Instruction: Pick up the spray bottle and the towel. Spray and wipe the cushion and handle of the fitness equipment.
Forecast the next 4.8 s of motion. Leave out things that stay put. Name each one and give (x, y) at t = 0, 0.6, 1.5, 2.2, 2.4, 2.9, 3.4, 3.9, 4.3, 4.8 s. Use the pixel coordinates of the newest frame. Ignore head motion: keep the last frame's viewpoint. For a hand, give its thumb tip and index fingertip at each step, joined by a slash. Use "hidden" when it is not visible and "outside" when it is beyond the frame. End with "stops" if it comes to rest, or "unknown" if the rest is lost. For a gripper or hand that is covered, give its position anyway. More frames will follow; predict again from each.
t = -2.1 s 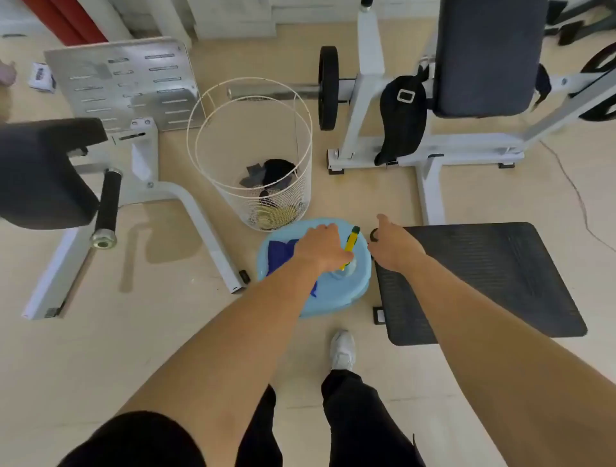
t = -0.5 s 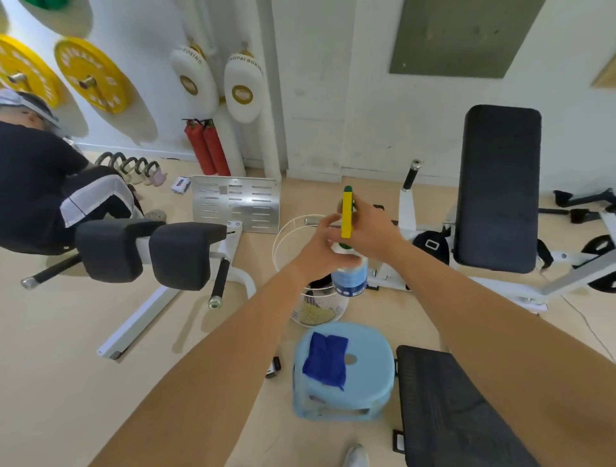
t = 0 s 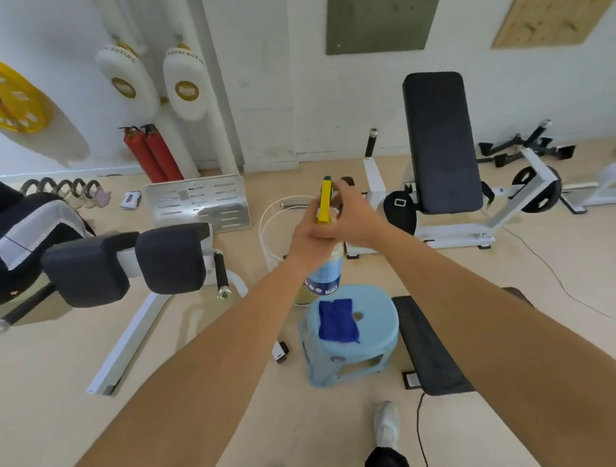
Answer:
clear spray bottle with yellow trigger head: (325, 258) (317, 317) (318, 287) outside outside outside outside outside outside outside
blue towel: (338, 321) (338, 321) (374, 286) outside outside outside outside outside (30, 142) (73, 232)
left hand: (341, 225)/(334, 203) (328, 301)/(324, 282) (324, 272)/(318, 266) outside unknown
right hand: (303, 230)/(319, 197) (367, 302)/(376, 279) (378, 280)/(376, 277) outside outside outside outside outside outside/(12, 1) (60, 177)/(62, 200)

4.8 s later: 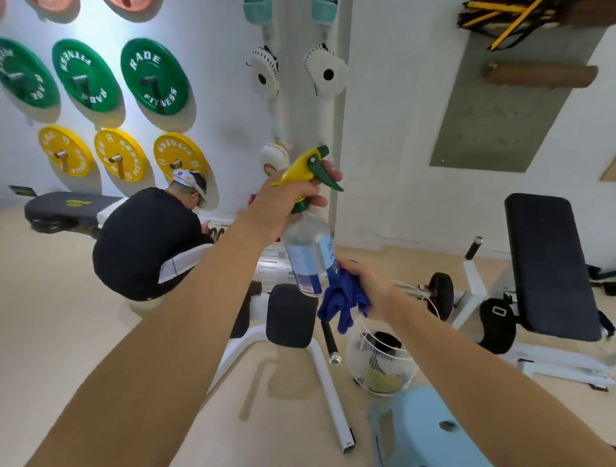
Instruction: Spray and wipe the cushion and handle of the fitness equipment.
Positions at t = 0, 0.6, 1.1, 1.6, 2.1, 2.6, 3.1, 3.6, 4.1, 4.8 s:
clear spray bottle with yellow trigger head: (307, 236) (240, 244) (188, 292) (179, 352) (196, 358) (200, 363) (194, 363) (190, 361) (185, 363) (183, 363)
blue towel: (343, 298) (278, 281) (258, 274) (238, 318) (241, 316) (245, 316) (233, 300) (215, 313) (213, 320) (215, 323)
left hand: (315, 192)/(331, 174) (242, 217)/(243, 203) (194, 266)/(199, 257) (193, 322)/(198, 316) (205, 333)/(209, 327) (208, 337)/(211, 333) (203, 339)/(206, 332) (194, 340)/(199, 330) (190, 340)/(194, 334) (187, 342)/(192, 335)
right hand: (335, 260)/(322, 271) (260, 260)/(261, 268) (243, 255)/(252, 258) (238, 296)/(243, 302) (243, 296)/(243, 302) (250, 300)/(248, 305) (233, 295)/(243, 286) (220, 331)/(213, 317) (221, 338)/(209, 329) (222, 341)/(213, 335)

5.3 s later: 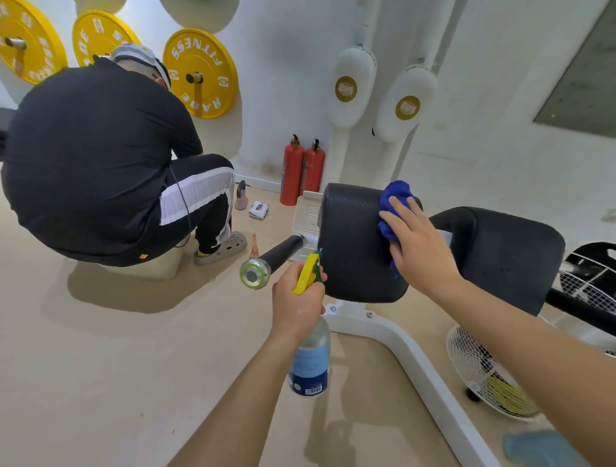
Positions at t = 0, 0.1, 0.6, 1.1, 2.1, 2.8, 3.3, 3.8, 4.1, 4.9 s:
clear spray bottle with yellow trigger head: (311, 342) (309, 342) (285, 366) (291, 358) (338, 400) (331, 409) (295, 408) (314, 392) (344, 363) (410, 330)
blue towel: (394, 207) (393, 206) (320, 234) (316, 219) (421, 294) (391, 287) (311, 295) (397, 295) (422, 224) (471, 275)
left hand: (314, 287)/(324, 276) (318, 283)/(322, 280) (287, 316)/(298, 301) (294, 309)/(304, 295) (345, 343)/(350, 339) (335, 356)/(345, 342) (300, 346)/(310, 334) (322, 330)/(330, 318) (352, 304)/(363, 293) (432, 266)/(436, 269)
right hand: (394, 240)/(387, 213) (392, 239)/(385, 212) (312, 273)/(306, 263) (327, 255)/(316, 235) (417, 334)/(411, 309) (409, 288)/(414, 285) (326, 289)/(313, 299) (416, 289)/(409, 291) (421, 221)/(436, 206) (469, 285)/(471, 264)

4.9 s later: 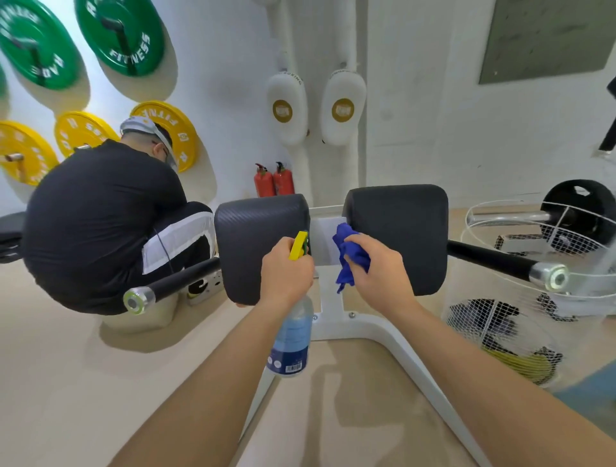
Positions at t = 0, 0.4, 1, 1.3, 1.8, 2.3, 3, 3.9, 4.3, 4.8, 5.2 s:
clear spray bottle with yellow trigger head: (294, 318) (290, 343) (284, 349) (287, 372) (265, 352) (258, 331) (54, 123) (147, 147) (151, 164) (182, 190) (159, 188)
blue towel: (349, 252) (319, 205) (338, 258) (345, 237) (313, 283) (313, 280) (293, 53) (332, 53) (253, 124) (230, 160) (237, 184)
left hand: (306, 253)/(308, 255) (296, 276)/(302, 278) (291, 286)/(296, 286) (299, 306)/(299, 310) (268, 295)/(275, 284) (261, 276)/(267, 264) (133, 89)/(137, 71) (188, 136)/(200, 134) (179, 157)/(185, 158) (198, 186)/(198, 185) (179, 176)/(187, 183)
right hand: (350, 262)/(347, 242) (317, 202)/(320, 181) (337, 260)/(346, 233) (347, 234)/(358, 211) (302, 294)/(320, 268) (304, 286)/(322, 267) (284, 38)/(312, 48) (326, 41)/(343, 55) (251, 109)/(267, 121) (234, 147)/(236, 156) (220, 193)/(242, 187)

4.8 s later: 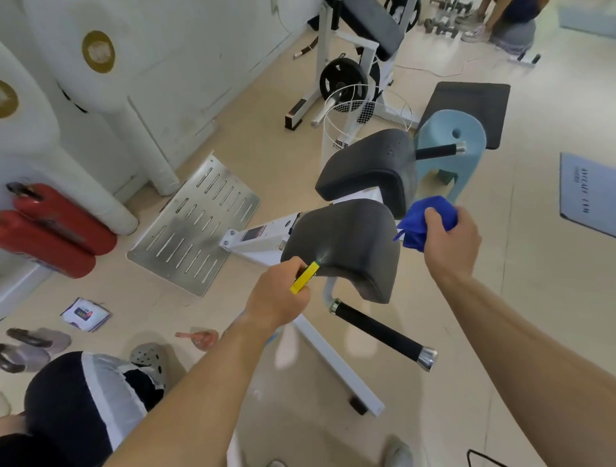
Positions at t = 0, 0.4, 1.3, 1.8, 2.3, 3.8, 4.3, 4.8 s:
clear spray bottle with yellow trigger head: (287, 306) (275, 335) (251, 317) (243, 304) (263, 279) (235, 246) (270, 214) (295, 192)
blue towel: (424, 221) (345, 239) (319, 251) (278, 251) (369, 230) (313, 210) (413, 223) (406, 213)
left hand: (303, 282)/(306, 281) (291, 297)/(297, 292) (259, 297)/(267, 289) (249, 289)/(256, 282) (276, 252)/(281, 249) (257, 221)/(263, 217) (296, 202)/(307, 199) (315, 188)/(331, 189)
right hand: (434, 209)/(434, 214) (342, 260)/(339, 239) (343, 279)/(314, 263) (288, 270)/(283, 264) (369, 246)/(359, 224) (310, 228)/(307, 222) (414, 214)/(407, 206) (409, 200)/(402, 195)

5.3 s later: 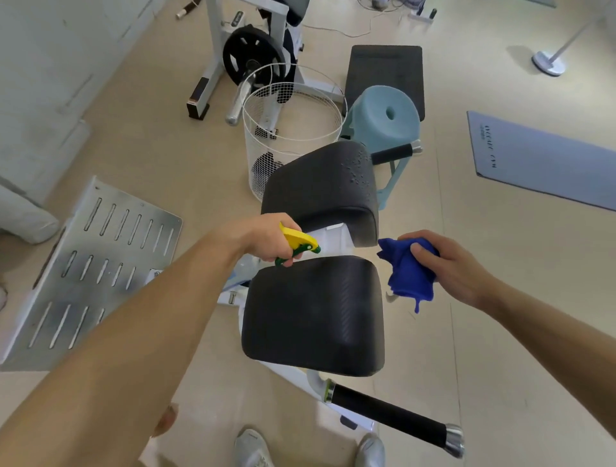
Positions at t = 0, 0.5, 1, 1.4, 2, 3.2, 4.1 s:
clear spray bottle with yellow trigger head: (251, 264) (193, 285) (169, 320) (169, 344) (161, 406) (270, 465) outside
blue towel: (409, 270) (310, 249) (271, 261) (263, 275) (234, 320) (315, 323) (510, 400)
left hand: (284, 256)/(300, 259) (227, 262)/(249, 254) (191, 289)/(210, 281) (196, 306)/(209, 301) (175, 358)/(189, 350) (271, 416)/(286, 396) outside
right hand: (411, 246)/(398, 243) (305, 263)/(306, 263) (235, 293)/(229, 281) (245, 276)/(258, 268) (228, 317)/(244, 310) (315, 324)/(324, 316) (510, 393)/(511, 397)

